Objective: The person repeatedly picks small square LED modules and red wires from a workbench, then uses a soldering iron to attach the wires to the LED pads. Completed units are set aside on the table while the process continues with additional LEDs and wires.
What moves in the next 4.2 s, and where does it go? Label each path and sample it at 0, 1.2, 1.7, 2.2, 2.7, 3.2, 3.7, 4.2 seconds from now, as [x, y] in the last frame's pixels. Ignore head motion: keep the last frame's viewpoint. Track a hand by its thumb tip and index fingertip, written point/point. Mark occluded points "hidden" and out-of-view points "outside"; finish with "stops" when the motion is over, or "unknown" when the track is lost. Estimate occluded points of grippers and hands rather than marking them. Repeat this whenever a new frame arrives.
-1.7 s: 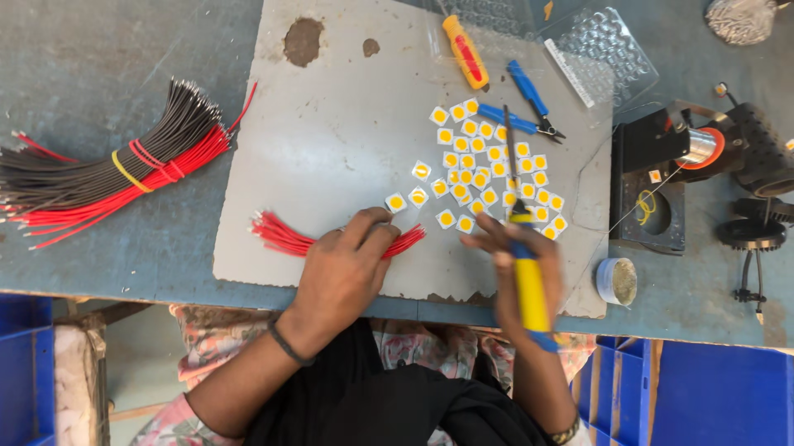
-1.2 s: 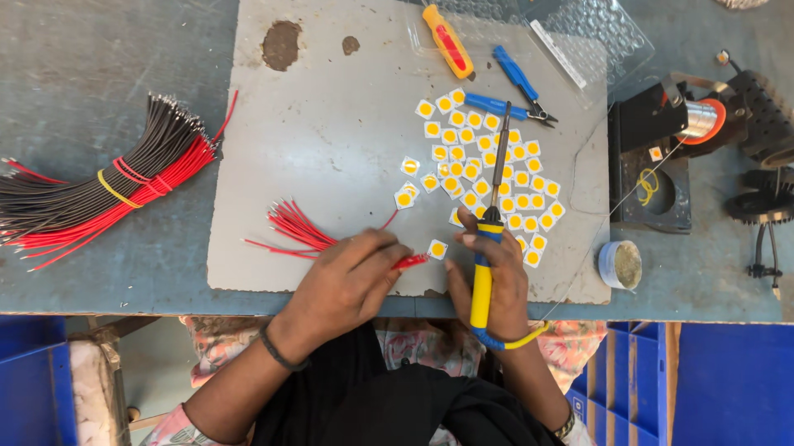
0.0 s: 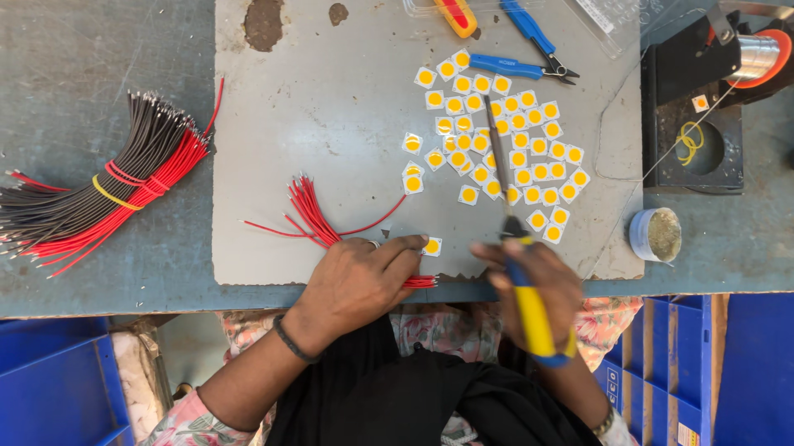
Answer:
yellow and blue soldering iron: [521, 270] [557, 343] [567, 325] [564, 322] [593, 310] [458, 237] [429, 261] [432, 283]
small bunch of red wires: [347, 251] [313, 266] [317, 260] [320, 258] [321, 253] [248, 267] [256, 299] [270, 300]
square yellow LED module: [413, 185] [413, 185] [413, 185] [413, 185] [413, 185] [359, 202] [365, 192] [365, 192]
square yellow LED module: [432, 247] [416, 256] [416, 256] [416, 256] [416, 256] [363, 210] [396, 249] [396, 249]
square yellow LED module: hidden hidden hidden hidden hidden hidden [433, 237] [421, 254]
left hand: [410, 282]/[406, 262] [386, 299]/[377, 280] [390, 302]/[382, 276] [400, 300]/[389, 276] [399, 296]/[388, 275] [324, 275]/[324, 245] [334, 317]/[339, 295] [341, 330]/[338, 316]
right hand: [490, 269]/[508, 240] [516, 318]/[523, 304] [531, 305]/[532, 296] [529, 305]/[532, 293] [567, 293]/[563, 280] [439, 254]/[431, 231] [400, 276]/[404, 246] [407, 294]/[402, 276]

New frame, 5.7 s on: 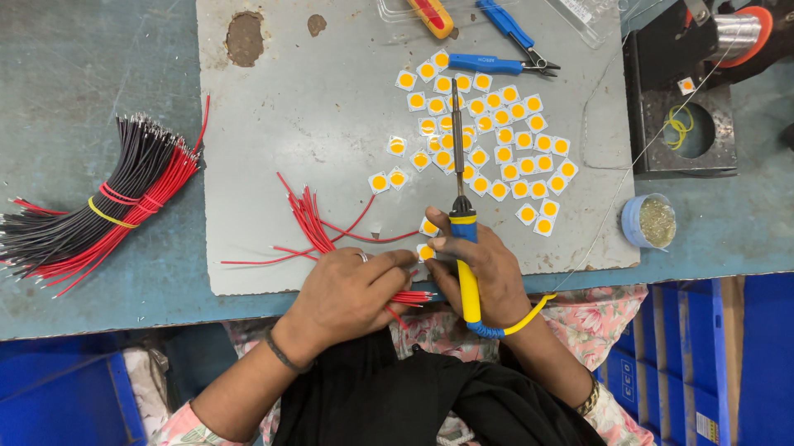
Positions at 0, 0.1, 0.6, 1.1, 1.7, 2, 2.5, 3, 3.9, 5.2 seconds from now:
yellow and blue soldering iron: [464, 242] [463, 241] [501, 264] [563, 335] [524, 353] [530, 347] [529, 355] [532, 347] [371, 245] [423, 267]
small bunch of red wires: [341, 264] [340, 264] [331, 268] [315, 292] [312, 296] [314, 294] [314, 293] [314, 292] [180, 317] [311, 288]
square yellow LED module: [426, 253] [427, 252] [426, 260] [426, 260] [426, 260] [426, 260] [426, 260] [426, 260] [329, 217] [396, 232]
square yellow LED module: [398, 177] [398, 177] [398, 177] [398, 177] [398, 177] [398, 177] [398, 177] [398, 177] [394, 216] [414, 265]
left hand: [401, 294]/[399, 279] [402, 288]/[398, 272] [394, 303]/[390, 274] [383, 321]/[375, 300] [381, 326]/[372, 303] [380, 323]/[372, 300] [383, 322]/[373, 299] [381, 320]/[373, 299] [255, 301]/[243, 282] [368, 317]/[366, 297]
right hand: [429, 260]/[443, 240] [428, 260]/[441, 238] [480, 274]/[487, 244] [548, 331]/[553, 313] [494, 349]/[506, 333] [500, 339]/[512, 327] [499, 345]/[509, 326] [505, 340]/[515, 323] [377, 269]/[349, 248] [398, 284]/[399, 273]

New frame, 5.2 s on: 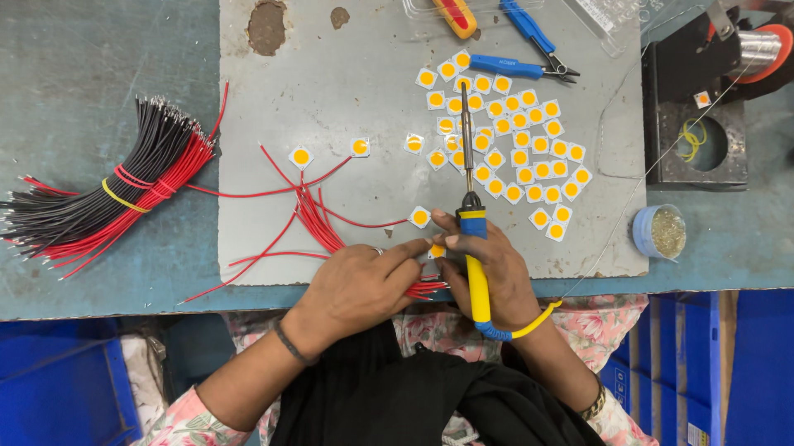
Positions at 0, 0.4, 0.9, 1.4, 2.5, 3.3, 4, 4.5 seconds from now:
yellow and blue soldering iron: [474, 238] [533, 266] [598, 307] [579, 303] [576, 271] [556, 270] [596, 285] outside
small bunch of red wires: [350, 258] [348, 257] [347, 263] [345, 263] [347, 239] [348, 232] [351, 248] [347, 388]
left hand: [406, 291]/[407, 269] [406, 274]/[408, 260] [410, 284]/[403, 271] [404, 280]/[400, 268] [403, 258]/[400, 249] [409, 254]/[405, 241] [414, 276]/[407, 257] [401, 401]/[406, 376]
right hand: [442, 257]/[453, 240] [509, 269]/[526, 240] [588, 297]/[588, 288] [563, 291]/[565, 285] [563, 263]/[564, 255] [531, 262]/[541, 251] [580, 283]/[607, 270] outside

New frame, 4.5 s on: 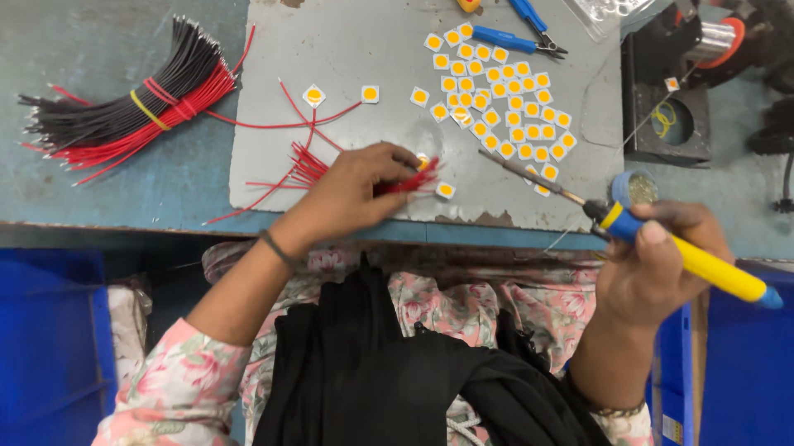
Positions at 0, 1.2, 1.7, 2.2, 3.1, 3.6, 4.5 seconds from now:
yellow and blue soldering iron: [645, 238] outside hidden hidden [771, 63] stops
small bunch of red wires: [360, 183] [336, 149] [334, 117] [331, 112] [339, 127] [286, 178] [242, 194]
square yellow LED module: [314, 95] [314, 95] [314, 95] [314, 95] [314, 95] [314, 95] [269, 61]
left hand: [406, 199]/[412, 179] [371, 143]/[373, 117] [345, 80]/[365, 67] [357, 94]/[354, 90] [363, 134]/[381, 109] [315, 178]/[328, 157] [278, 199]/[286, 178]
right hand: [661, 232]/[646, 223] outside unknown

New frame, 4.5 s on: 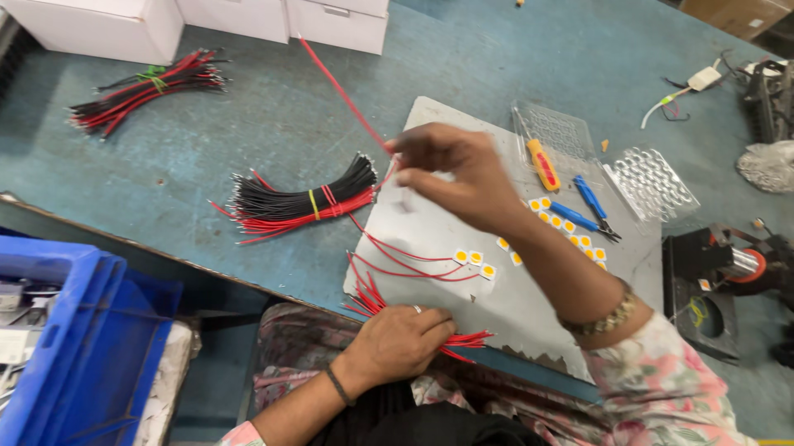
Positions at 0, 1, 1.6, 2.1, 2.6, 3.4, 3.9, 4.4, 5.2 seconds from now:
small bunch of red wires: [409, 330] [414, 344] [449, 339] [468, 332] [473, 338] [439, 265] [463, 270] [487, 302] [499, 322]
square yellow LED module: [404, 198] hidden [521, 188] stops
left hand: [438, 342]/[451, 328] [443, 357]/[461, 339] [469, 356]/[484, 331] [489, 346]/[502, 326] [504, 349]/[513, 328] [462, 273]/[476, 256] [485, 285]/[496, 274] [513, 322]/[514, 309] [516, 331]/[522, 326]
right hand: [404, 182]/[392, 158] [480, 234]/[470, 217] [623, 440]/[610, 397] unknown

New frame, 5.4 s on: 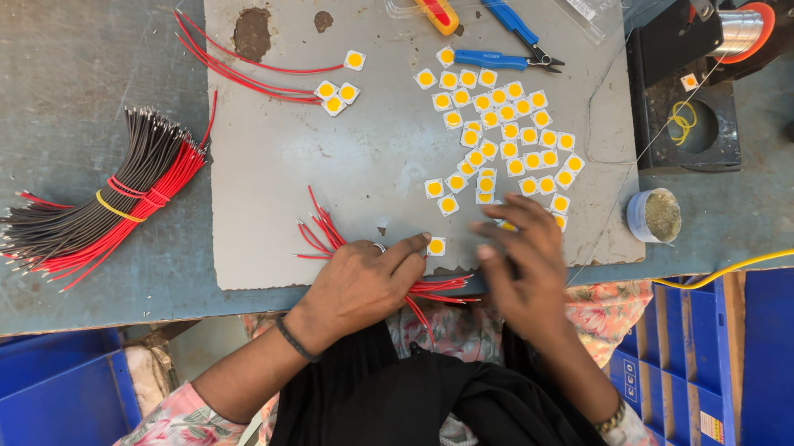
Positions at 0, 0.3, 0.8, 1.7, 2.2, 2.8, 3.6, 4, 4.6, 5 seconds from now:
yellow and blue soldering iron: hidden hidden outside [630, 295] [590, 282] [606, 291] [581, 292] [623, 276] [585, 284] [640, 275]
small bunch of red wires: [372, 273] [372, 277] [359, 290] [377, 275] stops
left hand: [401, 272]/[406, 264] [401, 278]/[405, 271] [396, 292]/[402, 281] [409, 278]/[412, 265] stops
right hand: [486, 247]/[482, 228] [644, 250]/[651, 232] outside [621, 280]/[626, 271] [574, 267]/[580, 261] [586, 277]/[594, 267] [565, 282]/[571, 267] [610, 269]/[616, 253] [568, 275]/[573, 258] [630, 266]/[634, 250]

